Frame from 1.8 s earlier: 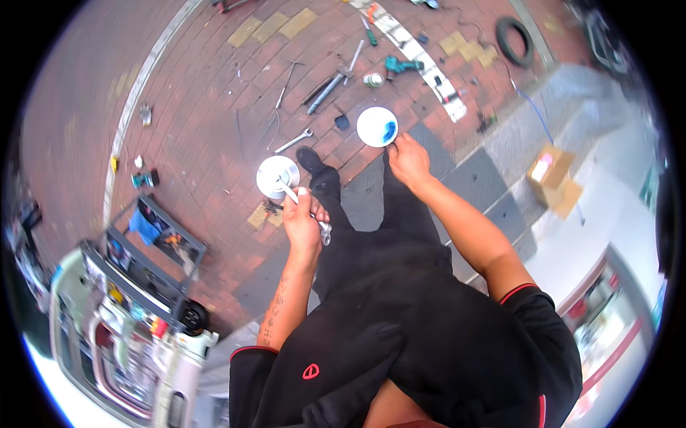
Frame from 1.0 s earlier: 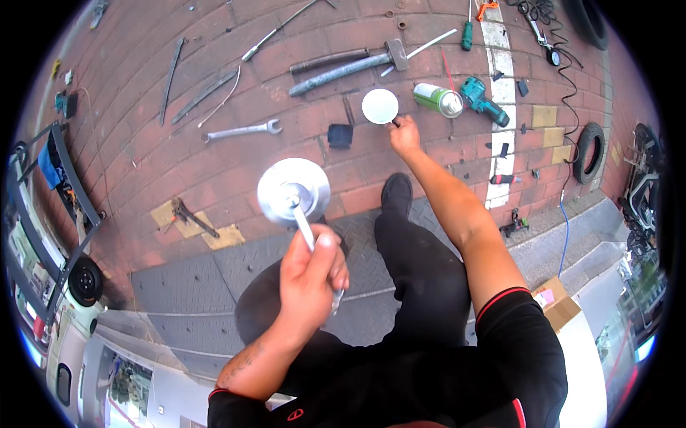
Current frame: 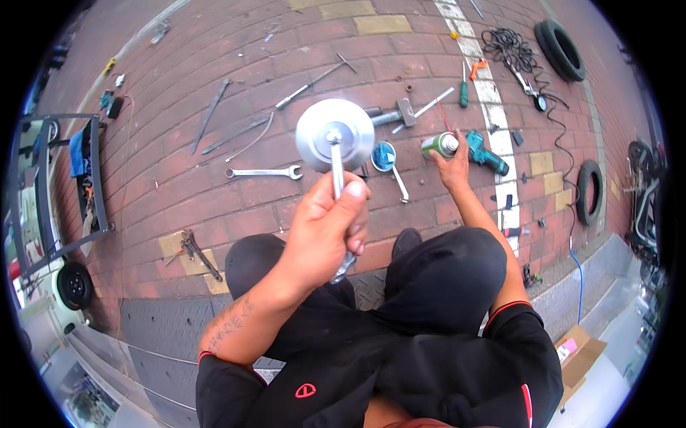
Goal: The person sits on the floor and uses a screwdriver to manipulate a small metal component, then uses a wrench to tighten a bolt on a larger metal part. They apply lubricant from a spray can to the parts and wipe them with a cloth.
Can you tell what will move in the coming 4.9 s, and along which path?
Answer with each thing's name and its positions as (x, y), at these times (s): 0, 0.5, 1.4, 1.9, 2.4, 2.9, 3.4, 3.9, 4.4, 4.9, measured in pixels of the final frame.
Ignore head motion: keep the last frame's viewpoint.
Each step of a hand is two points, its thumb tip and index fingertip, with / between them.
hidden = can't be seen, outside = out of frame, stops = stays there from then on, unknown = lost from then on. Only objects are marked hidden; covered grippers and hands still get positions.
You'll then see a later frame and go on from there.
round chrome mirror with metal stem: (336, 150) (310, 128) (297, 126) (295, 126) (294, 127) (298, 125) (302, 123) (307, 126) (309, 124) (301, 127)
green spray can with red straw: (439, 147) (457, 133) (407, 174) (398, 172) (397, 173) (404, 169) (417, 164) (439, 154) (454, 141) (449, 148)
left hand: (358, 184)/(364, 198) (318, 152)/(342, 173) (309, 145)/(319, 173) unknown
right hand: (434, 151)/(458, 132) (456, 133)/(483, 60) (406, 198)/(379, 140) (399, 195)/(369, 139) (404, 195)/(372, 139) (408, 193)/(381, 135) (418, 188)/(396, 125) (440, 168)/(443, 92) (455, 147)/(473, 71) (444, 146)/(475, 122)

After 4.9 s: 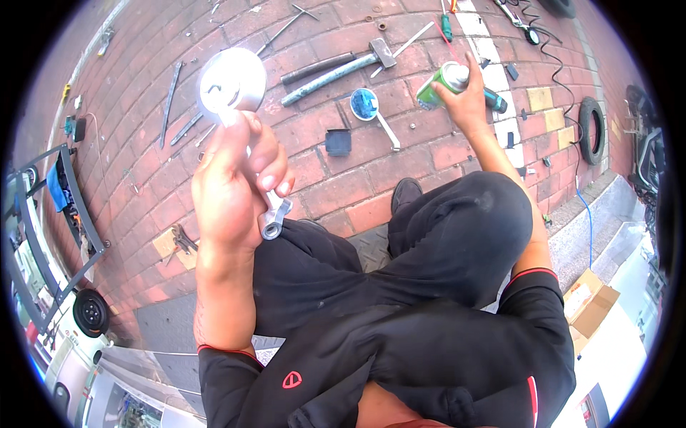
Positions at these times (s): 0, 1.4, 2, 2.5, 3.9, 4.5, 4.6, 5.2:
round chrome mirror with metal stem: (230, 94) (312, 126) (320, 125) stops
green spray can with red straw: (442, 86) (433, 103) (432, 107) (431, 141) (396, 151) (395, 151) (402, 152) (413, 156)
left hand: (232, 116)/(258, 129) (316, 140)/(306, 148) (396, 133)/(377, 137) (367, 138)/(373, 141) (372, 140)/(370, 140) (367, 139)/(368, 141) (370, 137)/(370, 141) (349, 124)/(345, 127)
right hand: (436, 83)/(469, 53) (421, 106)/(455, 85) (421, 113)/(454, 89) (420, 150)/(431, 114) (380, 141)/(380, 115) (383, 144)/(383, 116) (391, 146)/(393, 117) (403, 148)/(412, 119)

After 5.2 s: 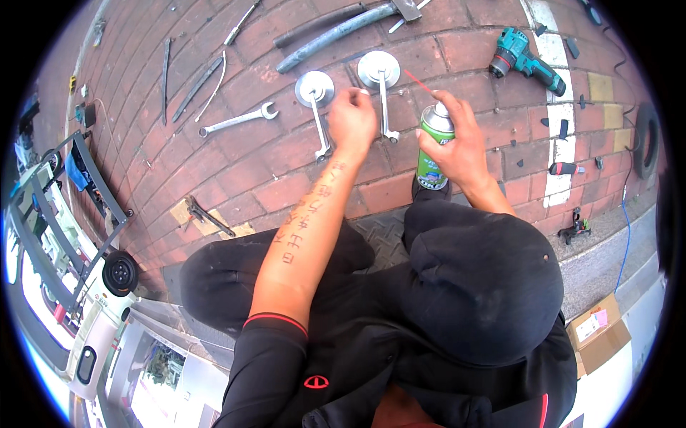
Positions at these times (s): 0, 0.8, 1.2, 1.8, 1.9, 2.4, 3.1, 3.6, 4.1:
round chrome mirror with metal stem: (381, 79) (381, 79) (381, 79) (381, 79) (381, 79) (378, 79) (316, 78) (326, 60) (358, 15)
green spray can with red straw: (434, 148) (453, 140) (484, 92) (489, 95) stops
left hand: (361, 92)/(357, 94) (308, 66)/(312, 69) (296, 89)/(294, 93) (325, 105)/(304, 113) (328, 104)/(309, 107) (384, 104)/(372, 103) (276, 142)/(280, 155) (284, 140)/(322, 186) (301, 83)/(328, 147)
right hand: (423, 133)/(437, 94) (447, 135)/(466, 94) (473, 97)/(519, 73) (487, 138)/(531, 117) (483, 150)/(508, 130) (421, 141)/(422, 129) outside/(251, 45) outside outside

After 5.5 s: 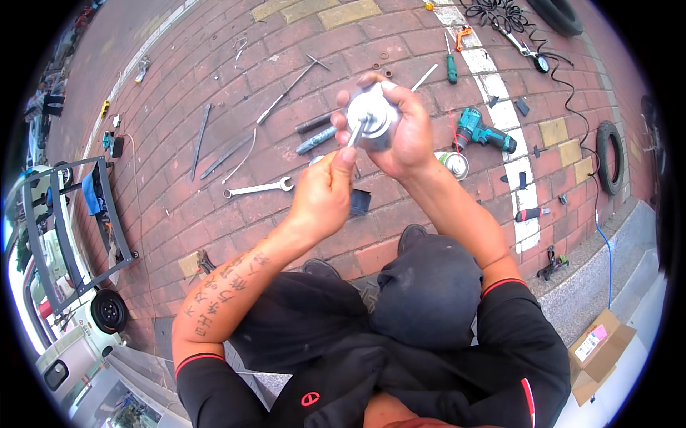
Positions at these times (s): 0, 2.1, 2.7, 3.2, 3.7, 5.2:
round chrome mirror with metal stem: (317, 162) (317, 162) (324, 165) (390, 123) (404, 116) (430, 127)
round chrome mirror with metal stem: (368, 120) (377, 172) (376, 173) (374, 202) stops
left hand: (350, 154)/(349, 182) (373, 185)/(365, 195) (327, 180)/(322, 188) (362, 183)/(367, 194) (368, 192)/(373, 209) (366, 191)/(361, 218)
right hand: (389, 90)/(365, 86) (397, 195)/(392, 197) (380, 176)/(375, 173) (387, 125)/(358, 121) (384, 132)/(366, 131) (387, 134)/(366, 132)

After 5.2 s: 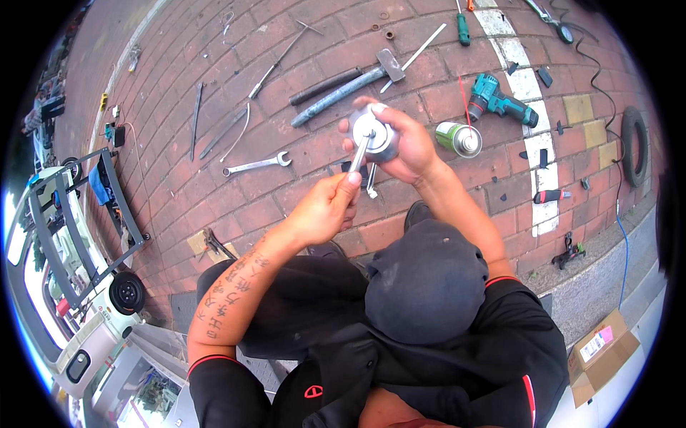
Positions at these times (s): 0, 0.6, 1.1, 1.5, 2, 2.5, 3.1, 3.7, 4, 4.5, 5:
round chrome mirror with metal stem: (370, 139) (366, 145) (367, 123) (368, 119) (367, 120) (366, 144) (317, 125) (325, 121) (323, 123) (330, 121) (341, 137)
round chrome mirror with metal stem: (372, 178) (372, 178) (372, 178) (372, 178) (372, 178) (372, 178) (381, 147) (367, 126) (362, 125) (362, 125) (375, 149)
left hand: (357, 173)/(353, 203) (341, 179)/(332, 206) (363, 159)/(372, 191) (374, 153)/(387, 183) (381, 161)/(384, 185) (357, 178)/(344, 191) (329, 157)/(324, 173) (338, 162)/(332, 167) (338, 160)/(334, 168) (357, 164)/(345, 164) (375, 177)/(362, 177)
right hand: (380, 106)/(357, 105) (376, 102)/(351, 110) (392, 89)/(372, 83) (392, 86)/(373, 80) (392, 86)/(373, 80) (381, 104)/(358, 108) (374, 169)/(383, 169) (355, 151)/(355, 151) (344, 151)/(343, 156) (348, 145)/(345, 146) (387, 161)/(382, 164)

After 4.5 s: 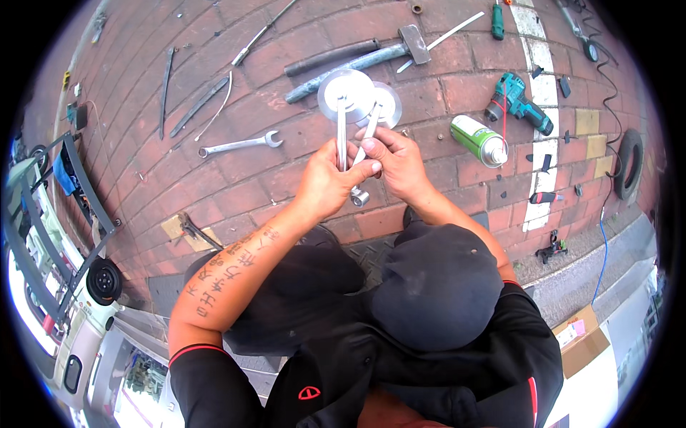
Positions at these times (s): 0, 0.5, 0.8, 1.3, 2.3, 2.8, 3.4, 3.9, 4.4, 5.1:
round chrome mirror with metal stem: (344, 106) (360, 130) (310, 206) (213, 419) outside outside outside outside outside outside
round chrome mirror with metal stem: (378, 112) (394, 144) (358, 199) (234, 407) outside outside outside outside outside outside
left hand: (376, 164)/(360, 161) (400, 186)/(382, 181) (366, 254)/(352, 252) outside/(240, 426) outside outside outside outside outside outside
right hand: (367, 140)/(358, 138) (414, 166)/(402, 165) (484, 284)/(478, 291) (532, 383)/(528, 386) (190, 423)/(191, 419) (200, 420)/(197, 416) outside outside outside outside

